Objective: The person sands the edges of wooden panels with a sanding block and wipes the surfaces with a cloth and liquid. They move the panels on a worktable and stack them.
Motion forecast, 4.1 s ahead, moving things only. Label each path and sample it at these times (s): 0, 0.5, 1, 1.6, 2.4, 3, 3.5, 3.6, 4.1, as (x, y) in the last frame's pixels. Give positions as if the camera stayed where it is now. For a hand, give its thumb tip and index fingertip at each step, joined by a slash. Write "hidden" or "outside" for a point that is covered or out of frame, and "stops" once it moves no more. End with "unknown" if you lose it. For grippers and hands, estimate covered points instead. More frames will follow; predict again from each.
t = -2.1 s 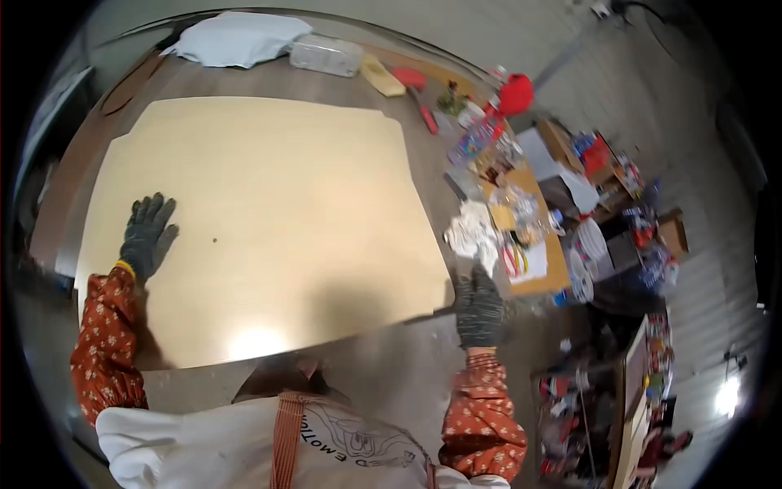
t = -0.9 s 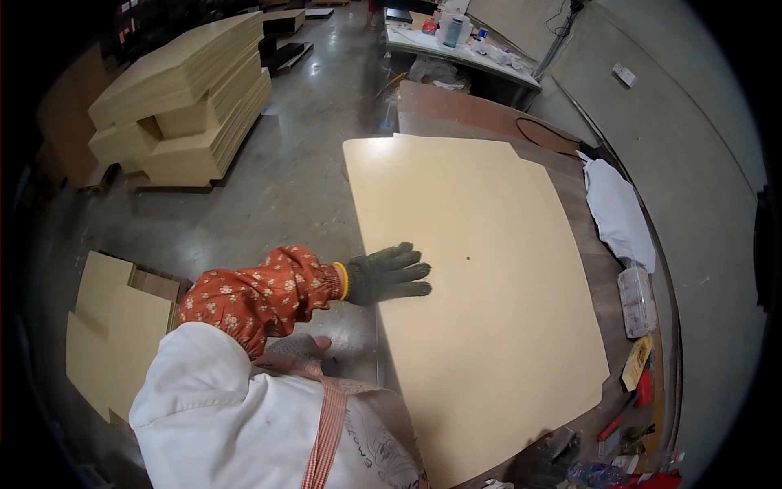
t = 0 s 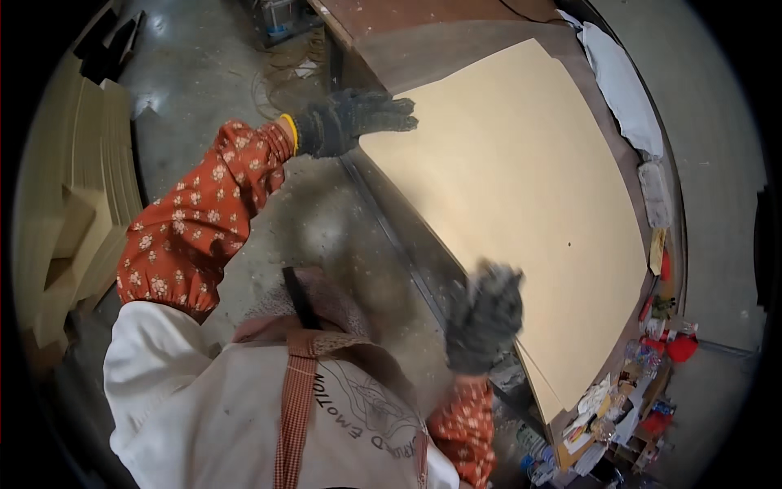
gray sanding block: (496, 276) (482, 266) (367, 149) (426, 219) (508, 312) (563, 390) (540, 375) (557, 413) (555, 397)
left hand: (357, 128)/(409, 122) (375, 126)/(417, 123) (383, 133)/(411, 121) (358, 108)/(393, 110) (482, 231)/(507, 233) (468, 265)/(519, 281) (452, 235)/(499, 249) (454, 233)/(492, 260) (453, 253)/(494, 278)
right hand: (460, 284)/(494, 261) (444, 276)/(474, 248) (361, 184)/(370, 148) (396, 249)/(421, 223) (490, 349)/(515, 338) (565, 389)/(575, 379) (536, 394)/(567, 382) (552, 423)/(569, 402) (542, 390)/(563, 392)

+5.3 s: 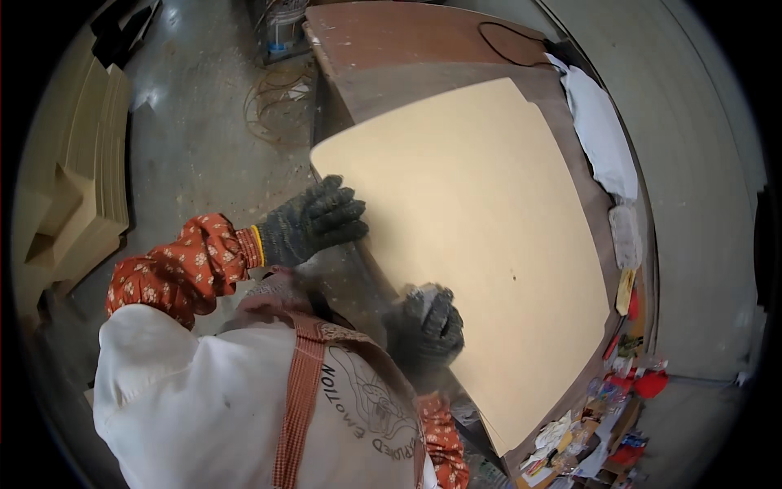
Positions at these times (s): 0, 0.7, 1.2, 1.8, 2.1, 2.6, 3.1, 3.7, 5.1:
gray sanding block: (425, 298) (452, 142) (428, 234) (460, 329) (419, 361) (453, 348) (406, 341) (342, 280) (347, 215)
left hand: (332, 239)/(358, 230) (319, 248)/(332, 233) (322, 255)/(333, 239) (338, 184)/(355, 173) (438, 139)/(456, 132) (459, 161)/(484, 163) (421, 255)/(447, 284) (416, 237)/(447, 260) (432, 243)/(456, 269)
right hand: (396, 304)/(419, 285) (445, 163)/(450, 140) (433, 253)/(415, 228) (444, 350)/(452, 322) (414, 355)/(440, 348) (451, 344)/(470, 359) (390, 295)/(405, 324) (359, 256)/(370, 295) (344, 187)/(350, 241)

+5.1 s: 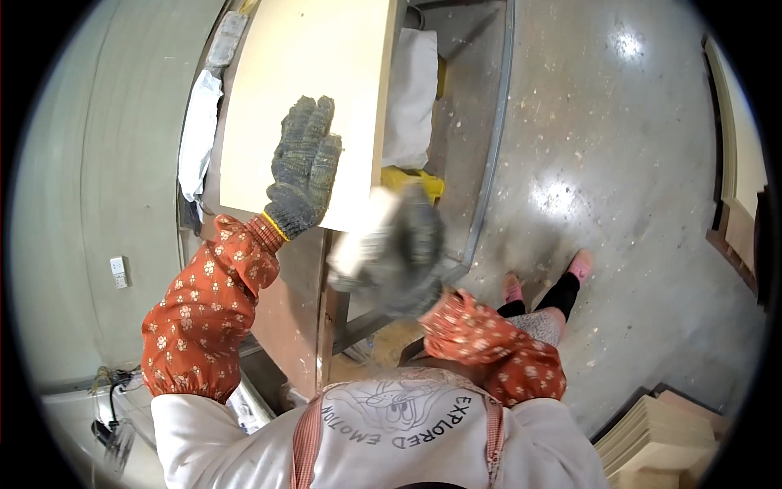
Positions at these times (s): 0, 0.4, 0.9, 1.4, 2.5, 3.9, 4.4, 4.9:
gray sanding block: (364, 235) (395, 215) outside outside outside outside stops
left hand: (329, 145)/(325, 107) (347, 145)/(336, 105) (347, 161)/(335, 114) (352, 187)/(335, 136) outside outside outside outside
right hand: (355, 261)/(386, 208) (367, 252)/(380, 201) (381, 22)/(357, 5) (399, 9)/outside outside outside outside outside

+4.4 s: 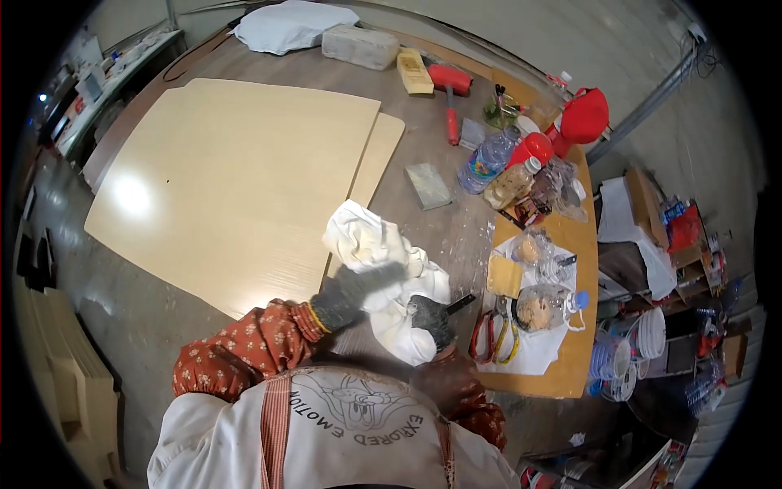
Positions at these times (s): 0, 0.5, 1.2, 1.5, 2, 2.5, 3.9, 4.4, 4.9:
crumpled white cloth: (384, 275) (218, 280) (204, 283) (229, 265) (208, 272) (224, 275) (203, 288) (236, 224) (166, 194)
clear plastic bottle with blue label: (486, 161) (479, 158) (431, 140) (254, 231) (239, 213) (281, 224) (489, 149) (473, 148) (473, 148)
left hand: (386, 271)/(402, 256) (224, 295)/(214, 277) (205, 269)/(208, 258) (213, 260)/(224, 245) (216, 264)/(218, 256) (233, 273)/(239, 257) (177, 287)/(180, 275) (253, 232)/(247, 218) (181, 197)/(175, 188)
right hand: (411, 292)/(406, 285) (490, 132)/(506, 120) (424, 147)/(437, 112) (290, 231)/(261, 207) (243, 265)/(234, 254) (273, 269)/(263, 249) (474, 149)/(487, 127) (329, 177)/(331, 138) (306, 184)/(310, 162)

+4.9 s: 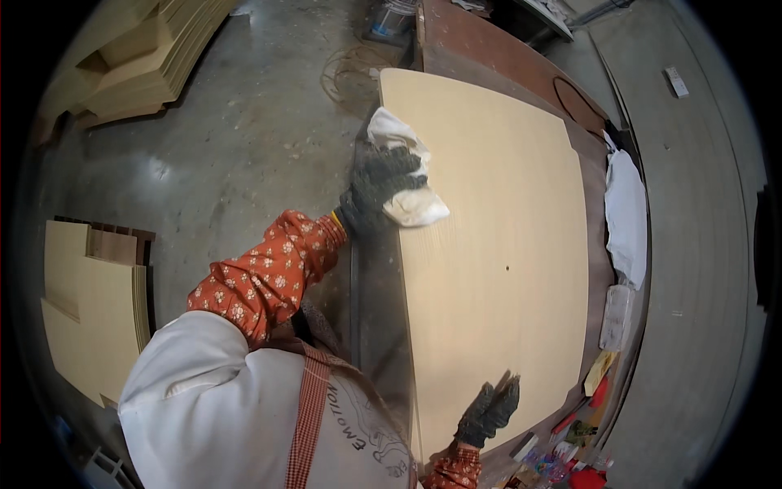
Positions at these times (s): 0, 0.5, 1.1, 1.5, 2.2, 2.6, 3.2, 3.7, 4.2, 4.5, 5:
crumpled white cloth: (407, 171) (389, 66) (427, 95) (400, 86) (441, 96) (524, 112) (552, 122) (555, 111) (550, 114) (555, 118) (559, 113)
left hand: (410, 197)/(419, 176) (400, 61)/(402, 66) (389, 139)/(406, 136) (405, 106)/(417, 96) (437, 110)/(460, 104) (546, 135)/(544, 131) (553, 134)/(566, 130) (560, 126)/(568, 126) (555, 124)/(562, 122) (564, 127)/(564, 125) (566, 119)/(570, 118)
right hand: (489, 386)/(513, 379) (495, 378)/(521, 370) (446, 158)/(471, 126) (443, 167)/(464, 133) (437, 163)/(461, 140) (431, 136)/(457, 135) (422, 141)/(452, 148) (422, 139)/(451, 138) (434, 134)/(458, 134) (445, 125)/(462, 131) (444, 124)/(475, 122)

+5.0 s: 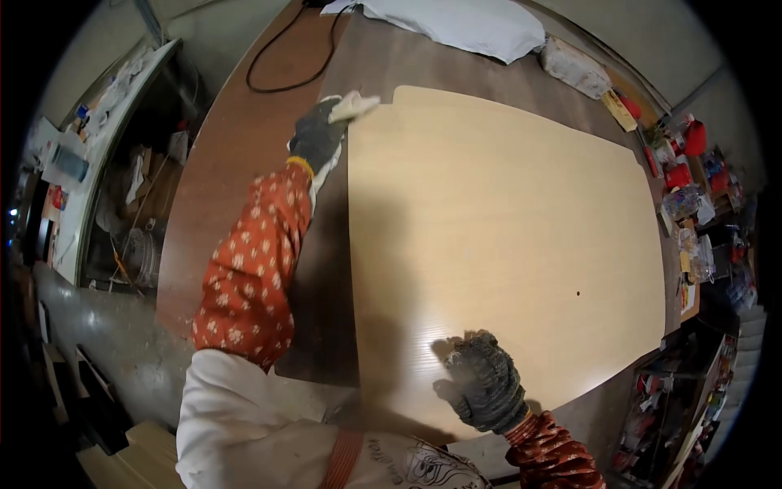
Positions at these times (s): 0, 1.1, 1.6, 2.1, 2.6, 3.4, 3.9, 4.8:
crumpled white cloth: (338, 120) (343, 145) (359, 393) (327, 393) (455, 459) (381, 418) (365, 431) (409, 445)
left hand: (351, 112)/(344, 99) (343, 150)/(358, 122) (370, 399)/(377, 385) (351, 414)/(347, 391) (449, 464)/(461, 445) (377, 348)/(395, 321) (374, 305)/(399, 291) (373, 321)/(391, 295)
right hand: (446, 382)/(445, 350) (447, 383)/(453, 345) (445, 365)/(448, 340) (461, 398)/(468, 380) (463, 467)/(467, 441) (360, 429)/(376, 428) (378, 422)/(382, 413) (388, 459)/(401, 444)

